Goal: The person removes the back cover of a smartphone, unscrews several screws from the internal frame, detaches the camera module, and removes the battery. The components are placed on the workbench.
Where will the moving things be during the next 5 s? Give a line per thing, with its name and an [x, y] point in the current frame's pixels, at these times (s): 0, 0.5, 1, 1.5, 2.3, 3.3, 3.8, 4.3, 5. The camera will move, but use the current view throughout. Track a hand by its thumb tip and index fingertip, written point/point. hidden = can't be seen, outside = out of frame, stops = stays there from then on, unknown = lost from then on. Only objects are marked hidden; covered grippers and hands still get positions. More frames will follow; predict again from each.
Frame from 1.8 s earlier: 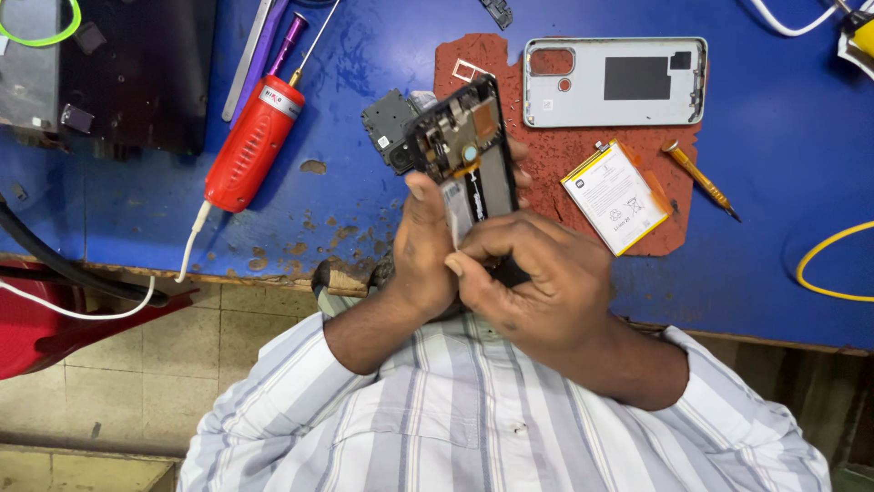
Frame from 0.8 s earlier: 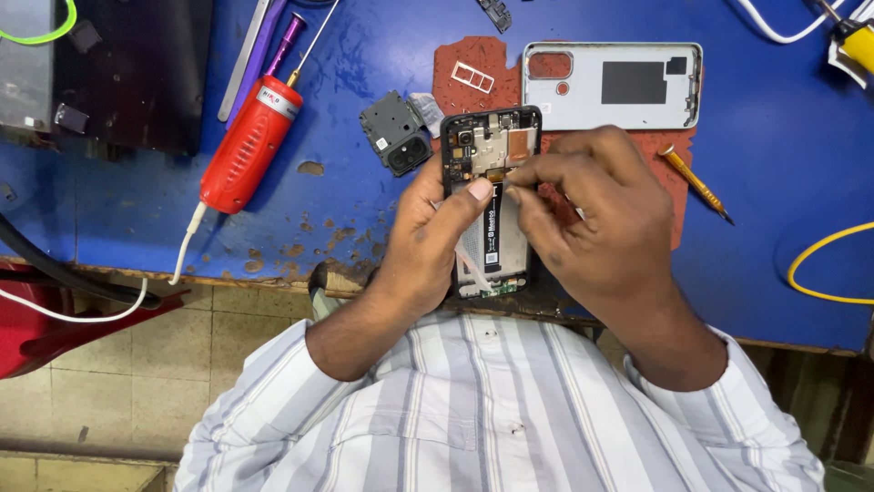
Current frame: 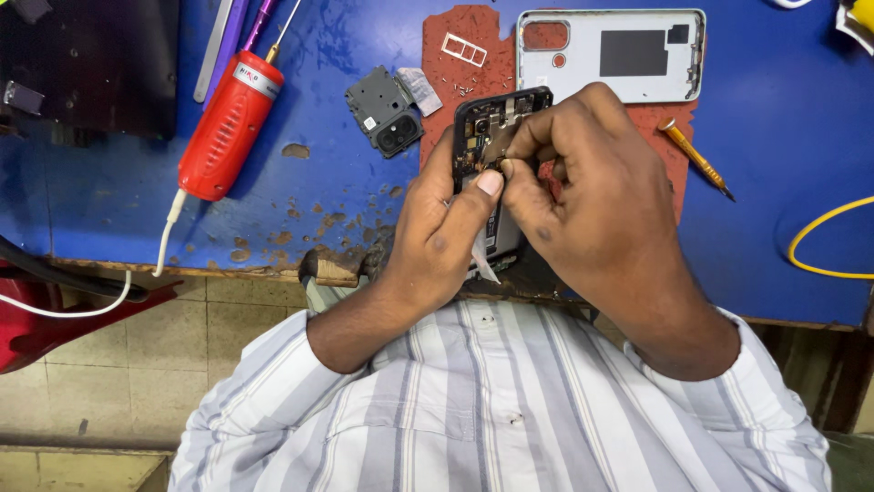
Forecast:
black smartphone body: [494, 184] [490, 187] [491, 188] [432, 141] [445, 151] [448, 149] [458, 156] [571, 147] [552, 125]
left hand: [488, 178]/[503, 140] [470, 169]/[497, 124] [466, 151]/[503, 125] [380, 83]/[458, 72] [367, 81]/[466, 74] [358, 74]/[465, 67] [367, 74]/[484, 79] [386, 72]/[451, 40] [505, 44]/[628, 62]
right hand: [506, 170]/[527, 153] [505, 183]/[521, 165] [491, 178]/[518, 183] [487, 361]/[505, 354] [503, 241]/[521, 249] [513, 250]/[516, 240] [497, 253]/[526, 214] [665, 172]/[703, 143] [642, 86]/[668, 70]

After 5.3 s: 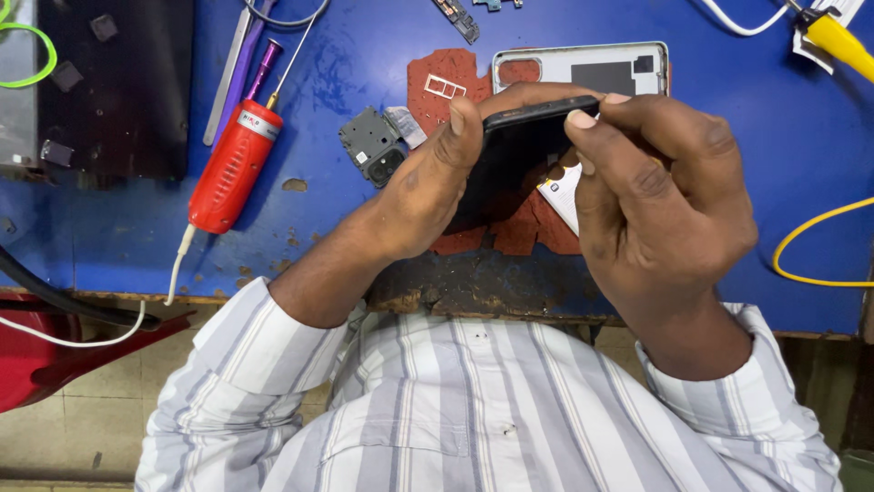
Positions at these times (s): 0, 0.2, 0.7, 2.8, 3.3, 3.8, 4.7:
black smartphone body: [513, 157] [514, 158] [511, 157] [463, 139] [515, 164] stops
thin metal pry blade: hidden hidden hidden hidden [577, 119] [547, 101] [544, 94]
left hand: [451, 117]/[587, 110] [455, 121]/[588, 118] [456, 132]/[575, 109] [396, 46]/[514, 60] [501, 67]/[576, 111] [503, 77]/[558, 136] [506, 79]/[548, 177]
right hand: [590, 133]/[580, 127] [589, 137]/[578, 122] [579, 144]/[560, 118] outside [599, 134]/[607, 114] [566, 104]/[570, 92] [580, 104]/[572, 87]

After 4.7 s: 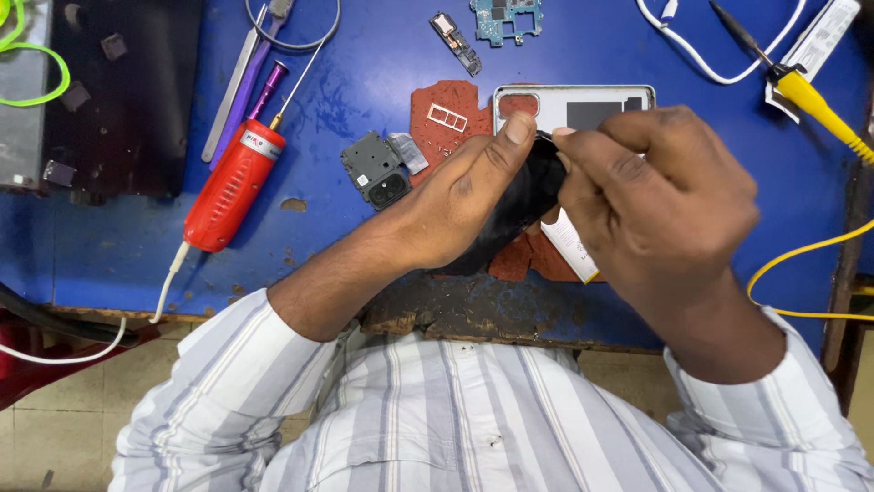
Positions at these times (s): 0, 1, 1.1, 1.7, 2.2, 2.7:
black smartphone body: [516, 200] [517, 212] [515, 211] [520, 204] [527, 207] [540, 211]
thin metal pry blade: [548, 135] [559, 144] [557, 142] [549, 133] [557, 143] [577, 164]
left hand: [513, 120]/[544, 209] [524, 129]/[565, 158] [522, 126]/[553, 168] [523, 124]/[556, 182] [526, 129]/[538, 221] [535, 147]/[554, 228]
right hand: [581, 146]/[576, 132] [581, 154]/[589, 151] [583, 154]/[587, 149] [580, 144]/[568, 128] [596, 146]/[588, 135] [595, 148]/[593, 136]

